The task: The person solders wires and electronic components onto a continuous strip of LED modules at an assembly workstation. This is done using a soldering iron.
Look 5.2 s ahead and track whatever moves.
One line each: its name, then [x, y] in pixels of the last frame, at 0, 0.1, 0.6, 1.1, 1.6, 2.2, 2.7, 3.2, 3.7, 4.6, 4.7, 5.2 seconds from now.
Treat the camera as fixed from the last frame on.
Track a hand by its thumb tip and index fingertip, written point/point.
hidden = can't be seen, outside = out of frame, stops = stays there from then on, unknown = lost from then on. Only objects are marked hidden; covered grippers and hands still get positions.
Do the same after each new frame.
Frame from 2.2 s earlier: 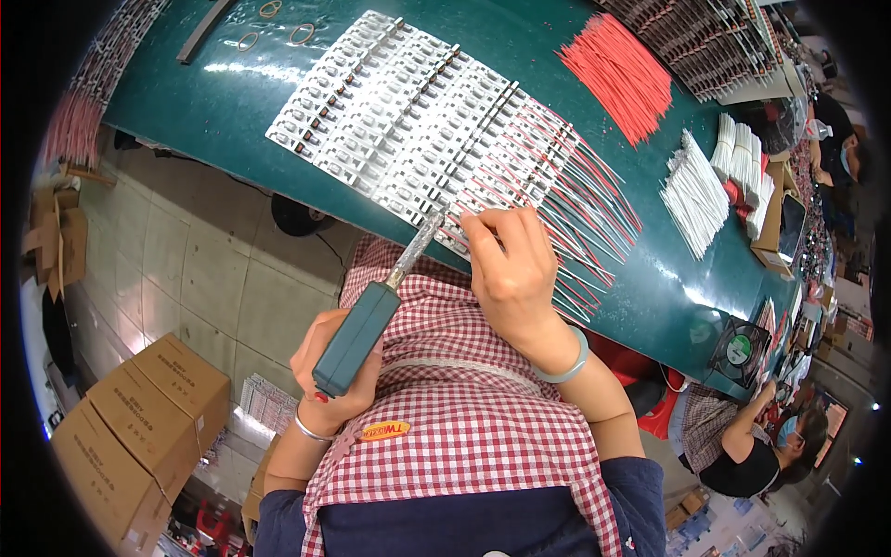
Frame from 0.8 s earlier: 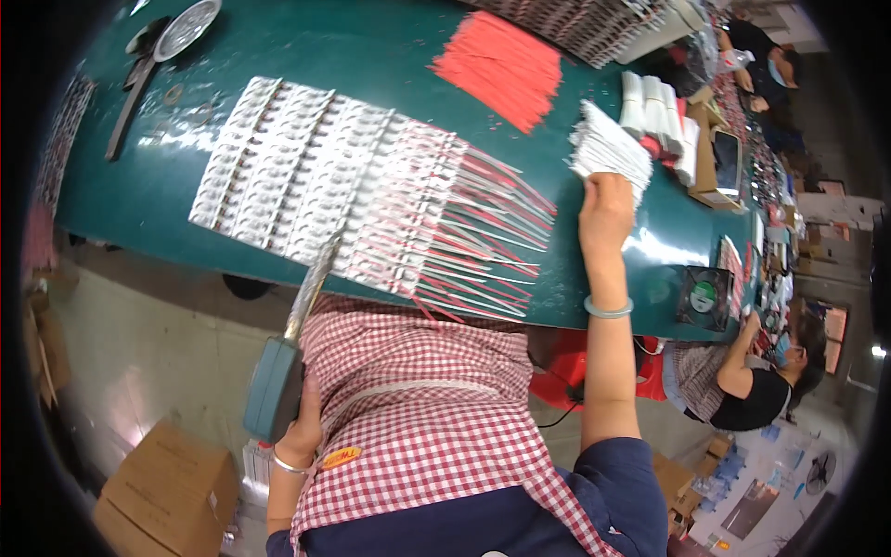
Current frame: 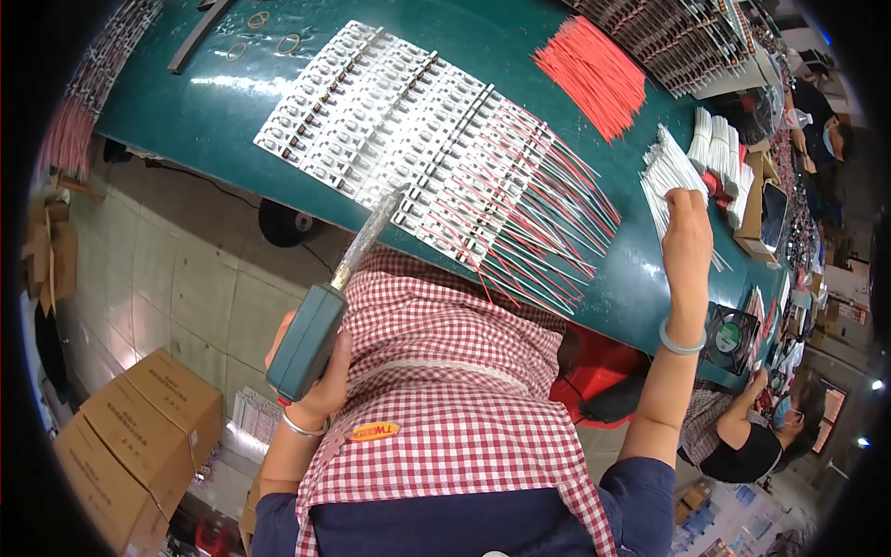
dark green soldering gun: [319, 317] [323, 314] [316, 310] [351, 320] [368, 320] [340, 329] [349, 332] [357, 329] [349, 333] [309, 322] [309, 322] [315, 316]
small bunch of white wires: [689, 223] [689, 229] [582, 226] [490, 250] [490, 250] [487, 250] [480, 256] [480, 257] [481, 256] [424, 226] stops
left hand: [341, 338]/[330, 322] [342, 337]/[331, 321] [341, 347]/[322, 311] [359, 349]/[350, 333] [364, 347]/[351, 334] [352, 350]/[343, 334] [354, 356]/[346, 340] [355, 357]/[346, 343] [352, 359]/[345, 344] [324, 347]/[311, 331] [322, 343]/[311, 328] [321, 337]/[311, 326]
right hand: [677, 211]/[673, 198] [669, 215]/[664, 207] [559, 223]/[548, 204] [452, 252]/[444, 225] [449, 250]/[444, 226] [452, 254]/[445, 227] [447, 262]/[438, 234] [448, 261]/[436, 237] [447, 260]/[435, 238] [395, 223]/[377, 207] [395, 222]/[377, 207] [398, 229]/[382, 207]

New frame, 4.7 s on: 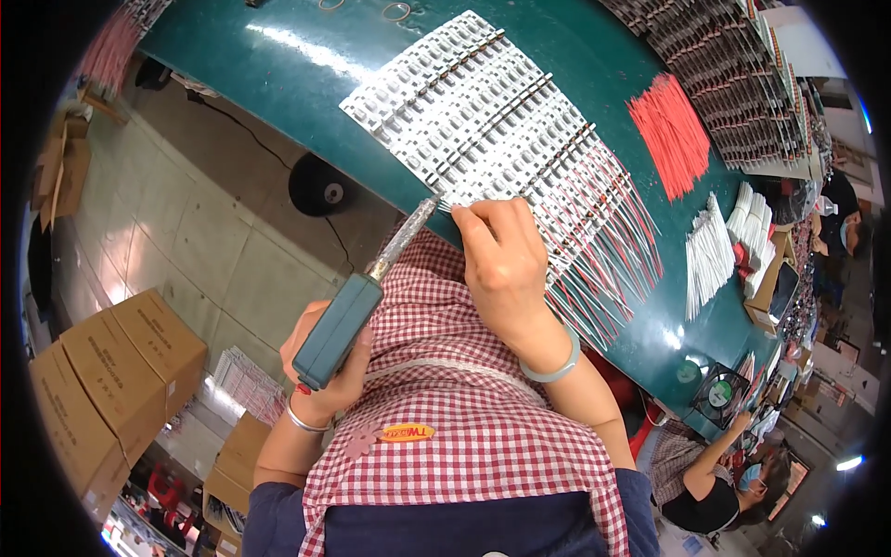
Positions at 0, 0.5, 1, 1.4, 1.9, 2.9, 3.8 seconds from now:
dark green soldering gun: [352, 306] [363, 302] [351, 309] [365, 299] [371, 296] [369, 292] [360, 294]
small bunch of white wires: [498, 238] [501, 239] [502, 239] [508, 235] [509, 234] [516, 227] [520, 226]
left hand: [361, 330]/[354, 313] [364, 324]/[358, 312] [360, 329]/[354, 314] [368, 320]/[360, 304] [371, 321]/[365, 308] [373, 315]/[364, 296] [371, 323]/[362, 302]
right hand: [469, 227]/[459, 209] [470, 234]/[463, 210] [471, 228]/[463, 210] [482, 229]/[472, 201] [479, 229]/[473, 202] [483, 212]/[480, 193] [487, 219]/[485, 193]

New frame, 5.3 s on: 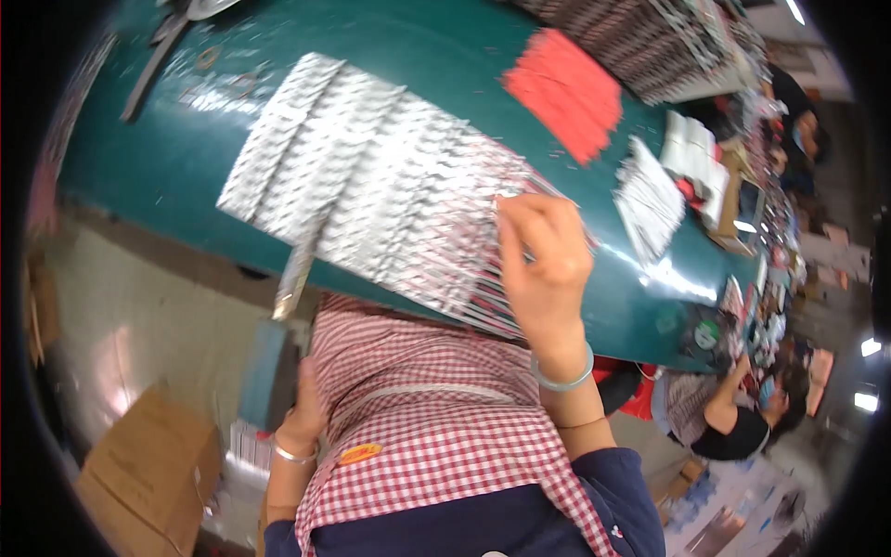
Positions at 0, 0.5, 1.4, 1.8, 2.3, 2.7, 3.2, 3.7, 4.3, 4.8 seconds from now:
dark green soldering gun: [271, 348] [265, 308] [266, 302] [258, 308] [285, 320] [300, 334] stops
small bunch of white wires: hidden [637, 221] [618, 179] [588, 170] [437, 227] [425, 237] [423, 238] [425, 234] [423, 233] [431, 226]
left hand: [302, 362]/[288, 344] [286, 331]/[271, 307] [290, 327]/[273, 305] [294, 332]/[267, 301] [315, 353]/[297, 329] [319, 361]/[305, 347] [320, 360]/[306, 346] [319, 355]/[306, 339] stops
right hand: [506, 225]/[507, 207] [622, 223]/[629, 216] [602, 194]/[601, 191] [568, 180]/[562, 166] [408, 227]/[394, 212] [403, 245]/[383, 214] [402, 247]/[383, 215] [404, 243]/[385, 211] [402, 243]/[385, 212] [409, 233]/[393, 203]

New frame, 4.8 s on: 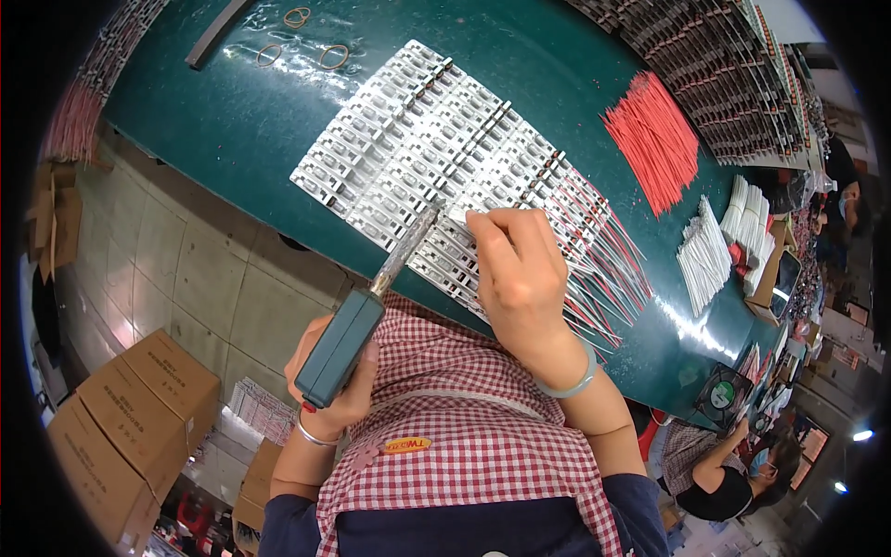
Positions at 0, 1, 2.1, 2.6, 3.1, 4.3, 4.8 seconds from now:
dark green soldering gun: [355, 322] [359, 319] [367, 306] [370, 305] [376, 303] [364, 309] [348, 288]
small bunch of white wires: [510, 246] [510, 239] [512, 228] [515, 230] [515, 231] [516, 230] [655, 268]
left hand: [367, 349]/[356, 329] [369, 342]/[359, 322] [374, 330]/[367, 313] [377, 328]/[369, 311] [377, 330]/[371, 314] [375, 339]/[364, 318] [371, 327]/[356, 302]
right hand: [485, 248]/[477, 216] [483, 243]/[476, 210] [485, 230]/[477, 197] [487, 236]/[483, 201] [486, 234]/[482, 203] [486, 236]/[481, 203] [626, 264]/[625, 241]

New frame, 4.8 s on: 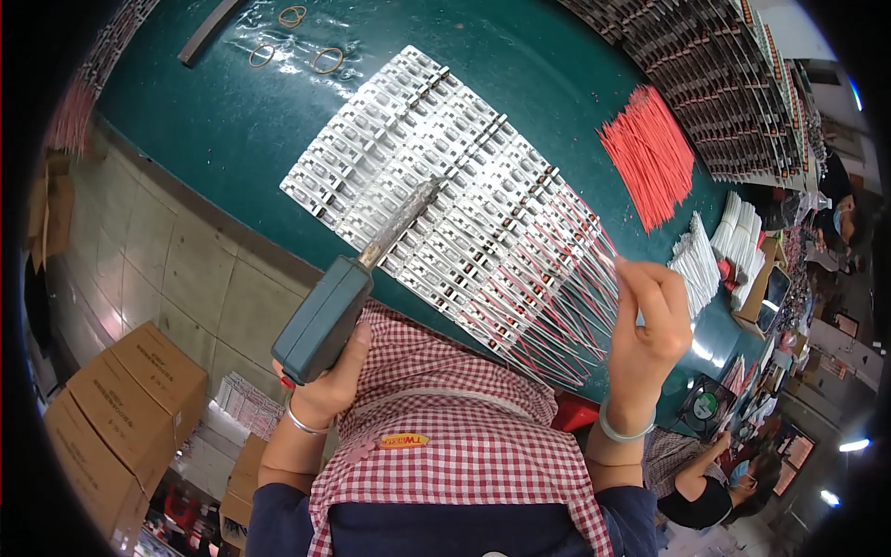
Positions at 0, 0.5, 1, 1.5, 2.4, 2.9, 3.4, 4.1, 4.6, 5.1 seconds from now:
dark green soldering gun: [341, 294] [363, 300] [380, 298] [364, 307] [386, 287] [366, 292] [380, 276] [364, 280] [384, 263] [395, 260]
small bunch of white wires: [643, 288] [517, 226] [516, 225] [516, 225] [526, 221] [526, 221] [533, 214] [529, 212] [538, 204] [535, 204]
left hand: [363, 332]/[348, 308] [372, 332]/[361, 308] [382, 325]/[372, 308] [374, 333]/[364, 310] [387, 315]/[380, 300] [377, 328]/[366, 300] [386, 315]/[378, 290] [379, 318]/[366, 293] [388, 308]/[380, 280] [394, 300]/[387, 280]
right hand: [615, 282]/[615, 261] [492, 230]/[482, 199] [489, 229]/[480, 201] [490, 229]/[479, 202] [499, 225]/[493, 193] [497, 224]/[494, 193] [505, 215]/[501, 185] [503, 207]/[496, 187] [510, 210]/[506, 176] [506, 199]/[502, 176]

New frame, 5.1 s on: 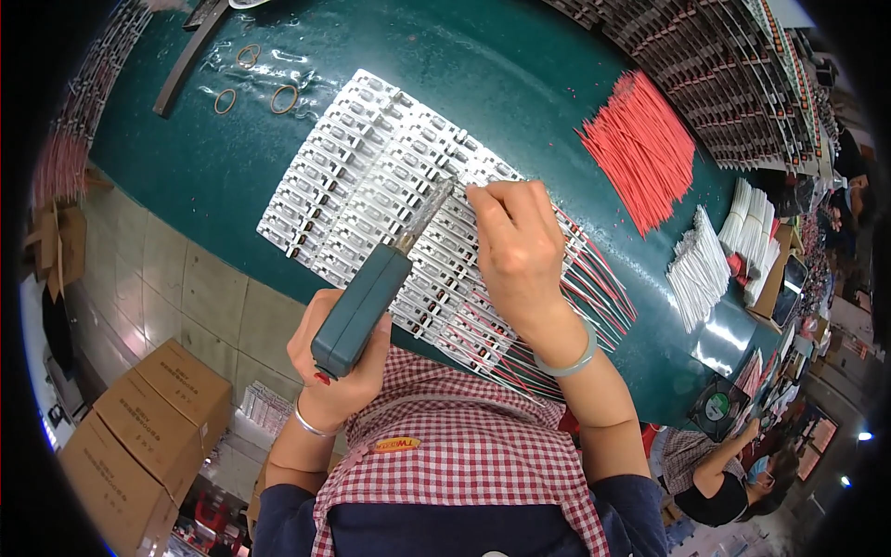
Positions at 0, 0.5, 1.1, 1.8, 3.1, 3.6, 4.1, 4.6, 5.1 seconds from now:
dark green soldering gun: [377, 283] [358, 281] [380, 265] [352, 280] [332, 263] [352, 251] [375, 249] [381, 249] [321, 252]
small bunch of white wires: [514, 214] [515, 210] [520, 203] [530, 205] hidden hidden hidden hidden hidden
single white wire: hidden hidden hidden hidden [714, 255] [545, 189] [531, 188] [530, 189] hidden
left hand: [379, 320]/[370, 303] [373, 324]/[361, 302] [385, 305]/[373, 288] [373, 322]/[353, 293] [357, 308]/[334, 286] [372, 299]/[350, 277] [386, 294]/[368, 271] [388, 295]/[374, 278] [358, 300]/[330, 267]
right hand: [485, 211]/[475, 190] [486, 216]/[479, 190] [496, 206]/[486, 182] [506, 206]/[500, 185] [709, 256]/[710, 250] [512, 186]/[511, 174] [494, 180]/[493, 172] [492, 181]/[493, 174] [489, 205]/[488, 188]

